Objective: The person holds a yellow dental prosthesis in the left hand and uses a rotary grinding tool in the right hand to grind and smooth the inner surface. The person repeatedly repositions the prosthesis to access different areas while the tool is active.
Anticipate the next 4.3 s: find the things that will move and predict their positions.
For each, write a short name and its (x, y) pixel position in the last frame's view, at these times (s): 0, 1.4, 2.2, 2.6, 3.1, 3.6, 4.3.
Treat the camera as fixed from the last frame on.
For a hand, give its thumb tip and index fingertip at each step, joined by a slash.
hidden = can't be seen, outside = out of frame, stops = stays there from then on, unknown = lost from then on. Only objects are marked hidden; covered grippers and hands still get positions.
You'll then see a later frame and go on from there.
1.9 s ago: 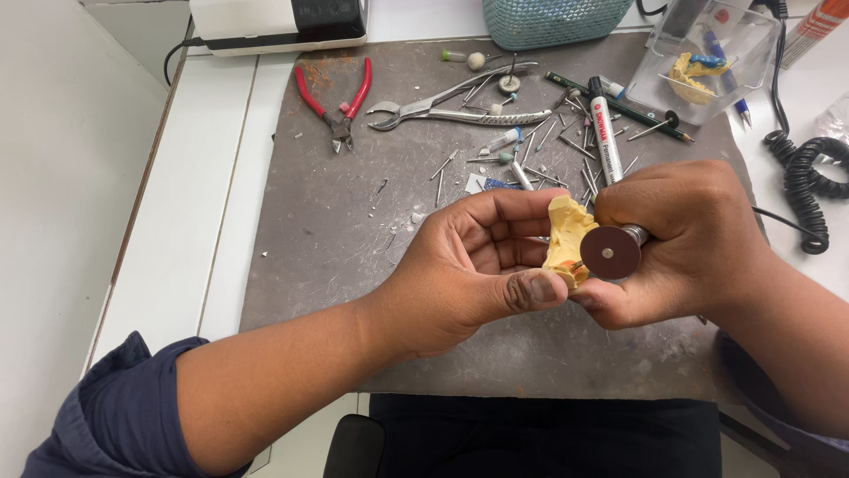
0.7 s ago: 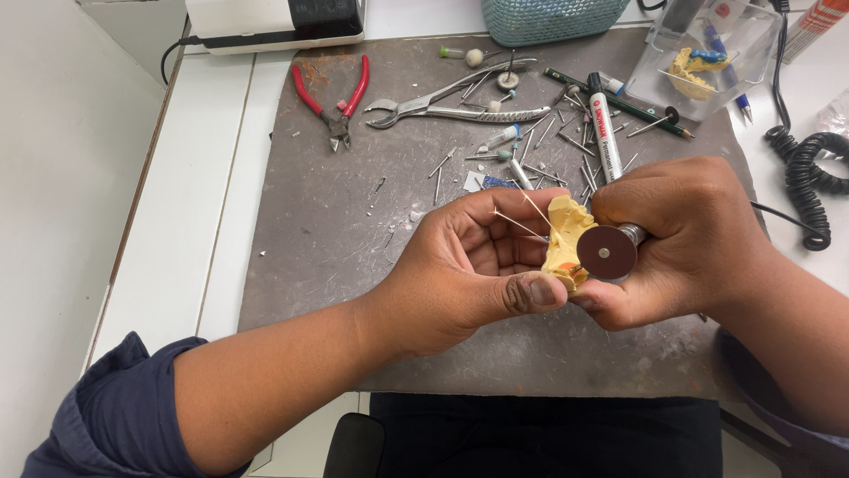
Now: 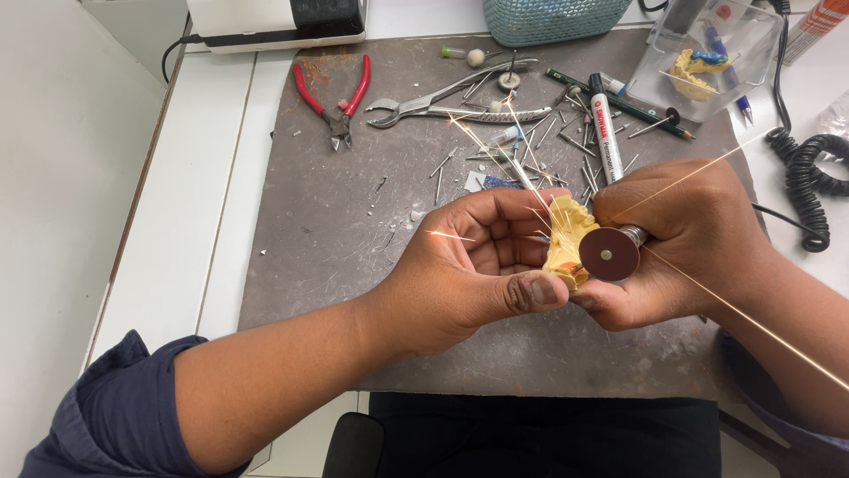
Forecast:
left hand: (555, 287)/(568, 203) (564, 282)/(565, 201) (564, 282)/(565, 204) (566, 282)/(566, 201) (571, 279)/(569, 199) (556, 279)/(570, 201) (565, 281)/(568, 201)

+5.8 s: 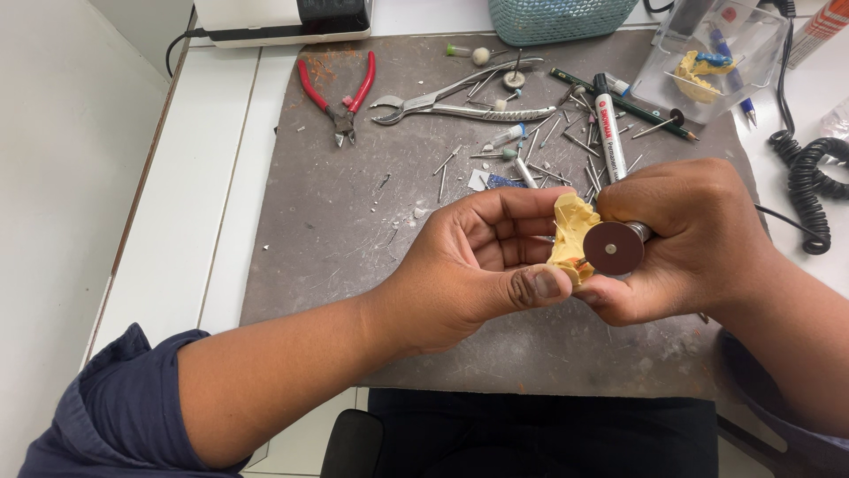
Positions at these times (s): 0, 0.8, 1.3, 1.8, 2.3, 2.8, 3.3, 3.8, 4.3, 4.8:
left hand: (569, 278)/(571, 203) (552, 272)/(567, 206) (558, 276)/(570, 203) (558, 276)/(571, 202) (573, 273)/(572, 204) stops

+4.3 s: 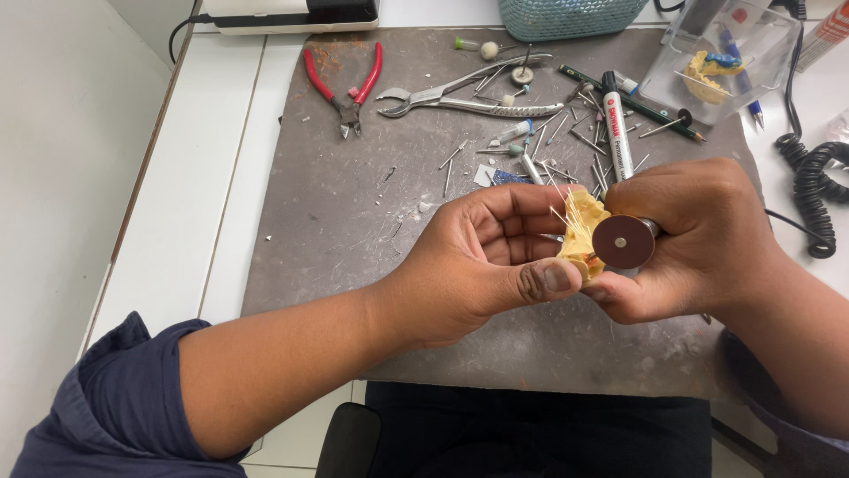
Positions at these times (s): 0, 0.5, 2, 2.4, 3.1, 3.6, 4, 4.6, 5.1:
rotary grinding tool with brown disc: (633, 239) (631, 236) (614, 247) (616, 245) (625, 240) (632, 236) (633, 236) (635, 237) (642, 229)
left hand: (580, 273)/(578, 201) (580, 270)/(579, 202) (540, 263)/(572, 214) (544, 265)/(577, 209) (551, 261)/(579, 209) (555, 259)/(589, 208) (557, 263)/(588, 205) (562, 264)/(588, 206) (571, 254)/(593, 199)
right hand: (581, 287)/(642, 252) (582, 288)/(638, 246) (563, 294)/(629, 260) (565, 296)/(634, 261) (572, 293)/(636, 257) (575, 288)/(644, 253) (577, 288)/(635, 252) (581, 288)/(645, 255) (589, 281)/(655, 251)

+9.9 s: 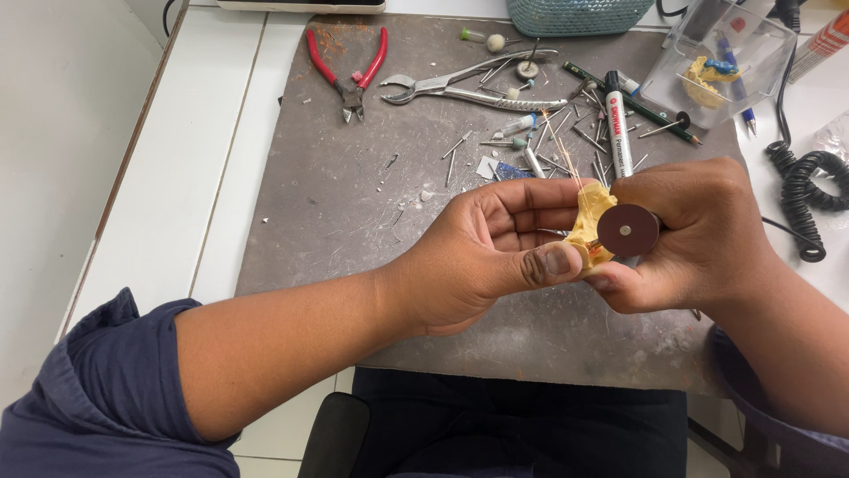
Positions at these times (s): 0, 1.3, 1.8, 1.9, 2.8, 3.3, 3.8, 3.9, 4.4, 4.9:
yellow dental model with orange insert: (589, 226) (590, 226) (596, 246) (597, 249) (567, 224) (557, 224) (549, 220) (550, 221) (556, 224) (556, 224)
rotary grinding tool with brown disc: (634, 228) (635, 230) (666, 241) (669, 246) (653, 232) (639, 235) (622, 230) (622, 233) (626, 242) (624, 241)
left hand: (568, 252)/(589, 197) (571, 251)/(594, 196) (543, 225)/(599, 232) (541, 223)/(601, 235) (561, 287)/(541, 190) (564, 296)/(508, 201) (560, 288)/(498, 205) (560, 290)/(498, 208) (564, 293)/(504, 213) (564, 291)/(506, 215)
right hand: (583, 279)/(649, 248) (585, 275)/(643, 250) (582, 303)/(634, 250) (585, 309)/(636, 255) (587, 299)/(639, 254) (583, 288)/(633, 255) (562, 277)/(640, 254) (573, 277)/(637, 255) (574, 275)/(641, 249) (574, 274)/(647, 249)

